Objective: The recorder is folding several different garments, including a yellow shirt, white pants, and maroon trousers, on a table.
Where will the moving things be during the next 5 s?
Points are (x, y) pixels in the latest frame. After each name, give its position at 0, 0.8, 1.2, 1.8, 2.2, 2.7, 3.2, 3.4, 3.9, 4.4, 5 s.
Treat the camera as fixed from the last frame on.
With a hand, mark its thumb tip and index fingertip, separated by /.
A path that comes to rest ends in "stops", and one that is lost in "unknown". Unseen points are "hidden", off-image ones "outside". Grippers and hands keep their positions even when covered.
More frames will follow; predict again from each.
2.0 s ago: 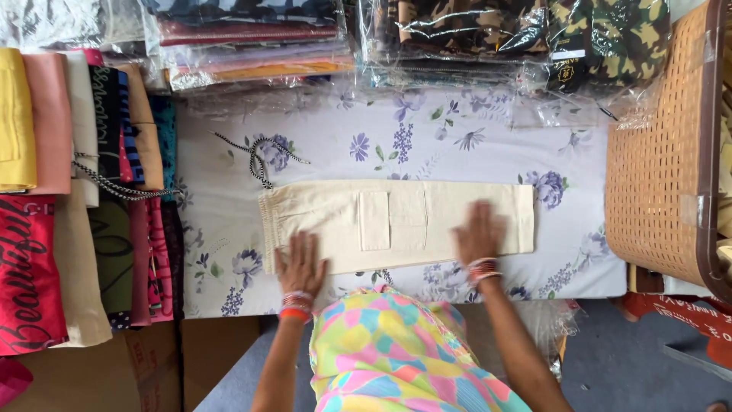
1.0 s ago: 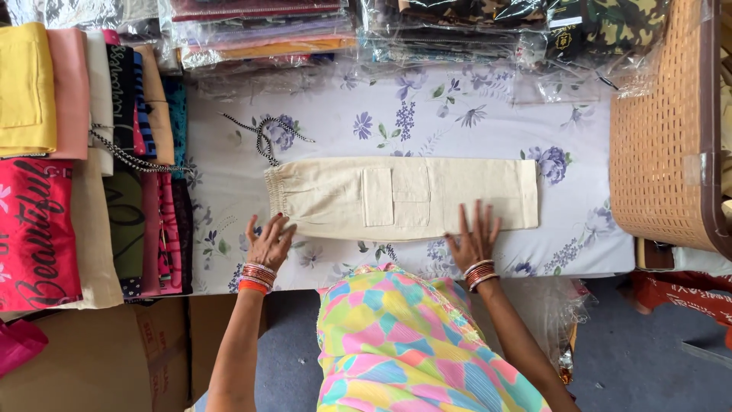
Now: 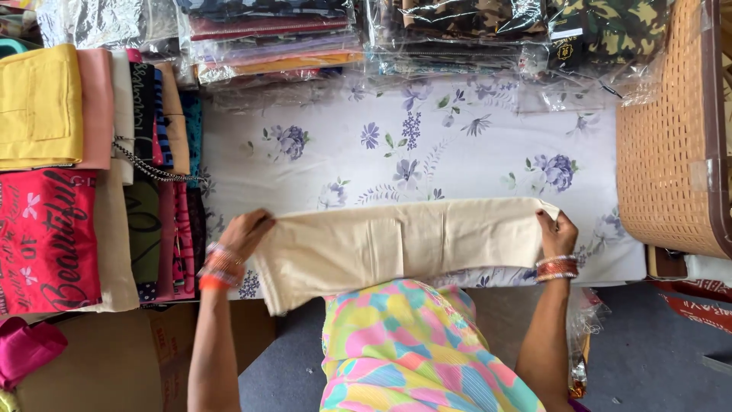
cream cargo pants with drawstring: (403, 243) (405, 206) (405, 206) (405, 206) (405, 206) (405, 206) (405, 206) (405, 206) (405, 206) (408, 199) (413, 216)
left hand: (271, 220)/(268, 221) (357, 204)/(345, 178) (324, 232)/(304, 209) (381, 206)/(362, 181) (324, 188)/(310, 166) (332, 187)/(313, 168) (324, 251)/(302, 229) (324, 257)/(307, 232) (301, 254)/(311, 240) (287, 216)/(288, 206) (291, 186)/(289, 184)
right hand: (541, 211)/(542, 208) (443, 196)/(458, 171) (473, 200)/(498, 174) (414, 204)/(429, 176) (454, 177)/(473, 148) (486, 172)/(515, 151) (501, 218)/(528, 198) (521, 218)/(547, 198) (460, 237)/(481, 208) (527, 234)/(524, 213) (543, 192)/(547, 191)

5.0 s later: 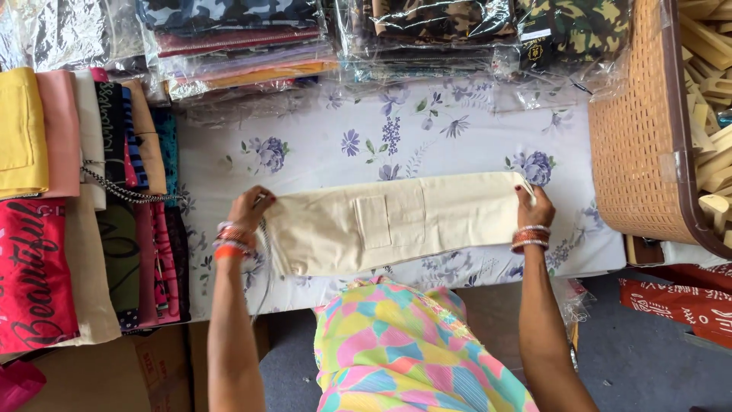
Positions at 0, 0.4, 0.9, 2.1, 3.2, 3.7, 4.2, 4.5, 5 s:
cream cargo pants with drawstring: (396, 220) (402, 211) (400, 213) (402, 206) (379, 211) (356, 218) (350, 215) stops
left hand: (271, 200)/(270, 198) (290, 188)/(288, 175) (333, 220)/(319, 197) (290, 198)/(282, 188) (426, 217)/(432, 206) (398, 237)/(405, 233) (323, 245)/(326, 238) (329, 235)/(328, 227) (381, 213)/(367, 182)
right hand: (520, 186)/(523, 186) (508, 178)/(524, 161) (427, 203)/(441, 175) (510, 178)/(519, 156) (470, 180)/(463, 173) (393, 197)/(391, 190) (360, 209)/(371, 204) (371, 205)/(372, 199) (397, 202)/(409, 171)

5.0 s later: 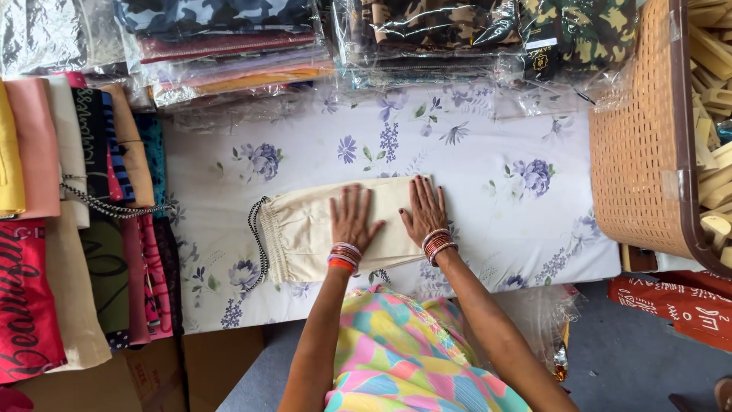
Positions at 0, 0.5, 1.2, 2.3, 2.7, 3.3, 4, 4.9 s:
cream cargo pants with drawstring: (351, 228) (351, 228) (351, 228) (421, 227) (393, 225) (374, 231) stops
left hand: (385, 221)/(370, 189) (373, 207)/(358, 178) (367, 238)/(355, 209) (429, 241)/(428, 220) (414, 270)/(422, 258) (370, 290)/(379, 282) (356, 219)/(346, 195) (356, 218)/(346, 192)
right hand: (401, 209)/(413, 178) (402, 193)/(423, 163) (430, 232)/(453, 212) (481, 218)/(484, 206) (385, 232)/(391, 213) (383, 226)/(381, 217) (378, 226)/(389, 189) (393, 287)/(375, 273)

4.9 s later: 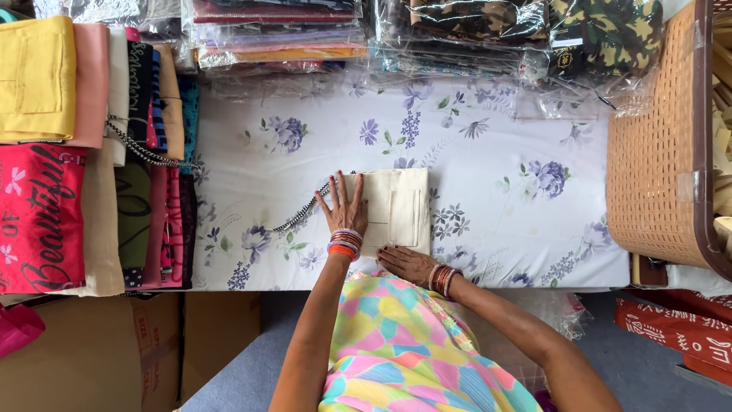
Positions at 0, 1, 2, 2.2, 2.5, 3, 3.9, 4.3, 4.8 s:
cream cargo pants with drawstring: (387, 213) (387, 213) (387, 213) (384, 216) (385, 220) (386, 217) (359, 199) (91, 183) outside
left hand: (368, 201)/(362, 174) (378, 221)/(365, 193) (360, 231)/(343, 211) (356, 224)/(334, 207) (350, 209)/(335, 202) (374, 204)/(329, 192) (348, 204)/(319, 152) (152, 156)/(75, 100) (26, 195)/outside
right hand: (396, 275)/(379, 259) (393, 200)/(411, 169) (321, 176)/(316, 174) (351, 132)/(356, 130) (393, 185)/(391, 175) (411, 213)/(412, 195) (398, 185)/(398, 156) (230, 155)/(219, 109) (123, 181)/(99, 144)

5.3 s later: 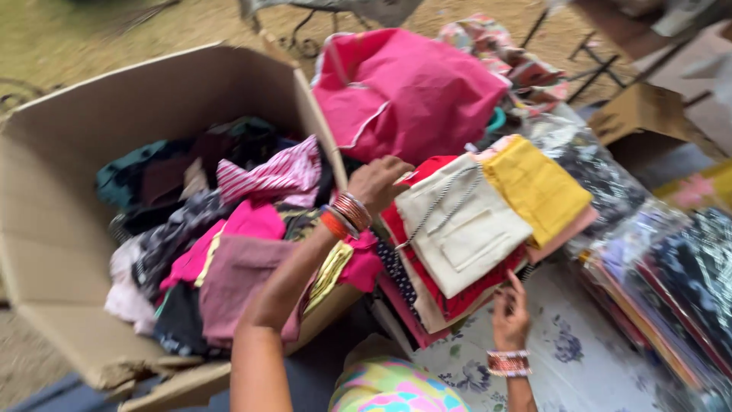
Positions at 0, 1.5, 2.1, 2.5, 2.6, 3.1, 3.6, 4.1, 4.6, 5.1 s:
maroon trousers: (249, 286) (283, 236) outside outside outside outside outside outside outside outside
left hand: (407, 191)/(407, 168) (312, 286)/(319, 276) outside (522, 388)/(524, 369) outside/(555, 395) outside outside outside outside outside
right hand: (499, 293)/(510, 275) outside/(513, 407) outside outside outside outside outside outside outside outside

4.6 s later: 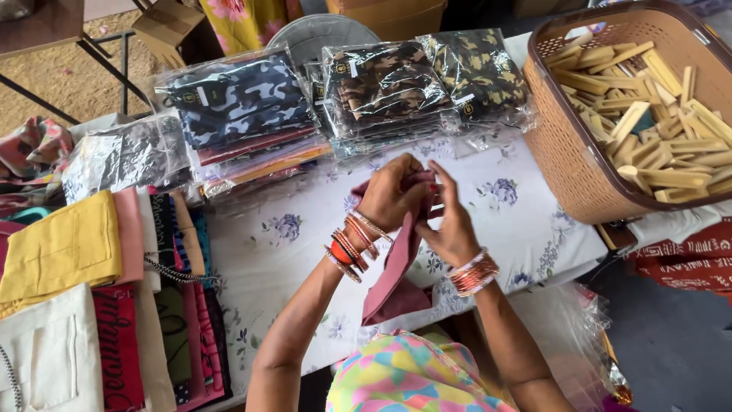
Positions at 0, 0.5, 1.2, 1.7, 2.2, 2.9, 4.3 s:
maroon trousers: (400, 254) (386, 175) (389, 212) (390, 213) (374, 280) (371, 275) (380, 278)
left hand: (429, 188)/(421, 178) (340, 103)/(332, 99) (301, 132)/(296, 131) (283, 192)/(281, 191) (265, 335)/(265, 335) (283, 328)/(269, 321) (277, 294)/(278, 288)
right hand: (415, 218)/(437, 166) (443, 224)/(445, 203) (491, 226)/(489, 219) (534, 189)/(532, 187) (414, 201)/(416, 201) (450, 265)/(462, 254) (478, 227)/(479, 223)

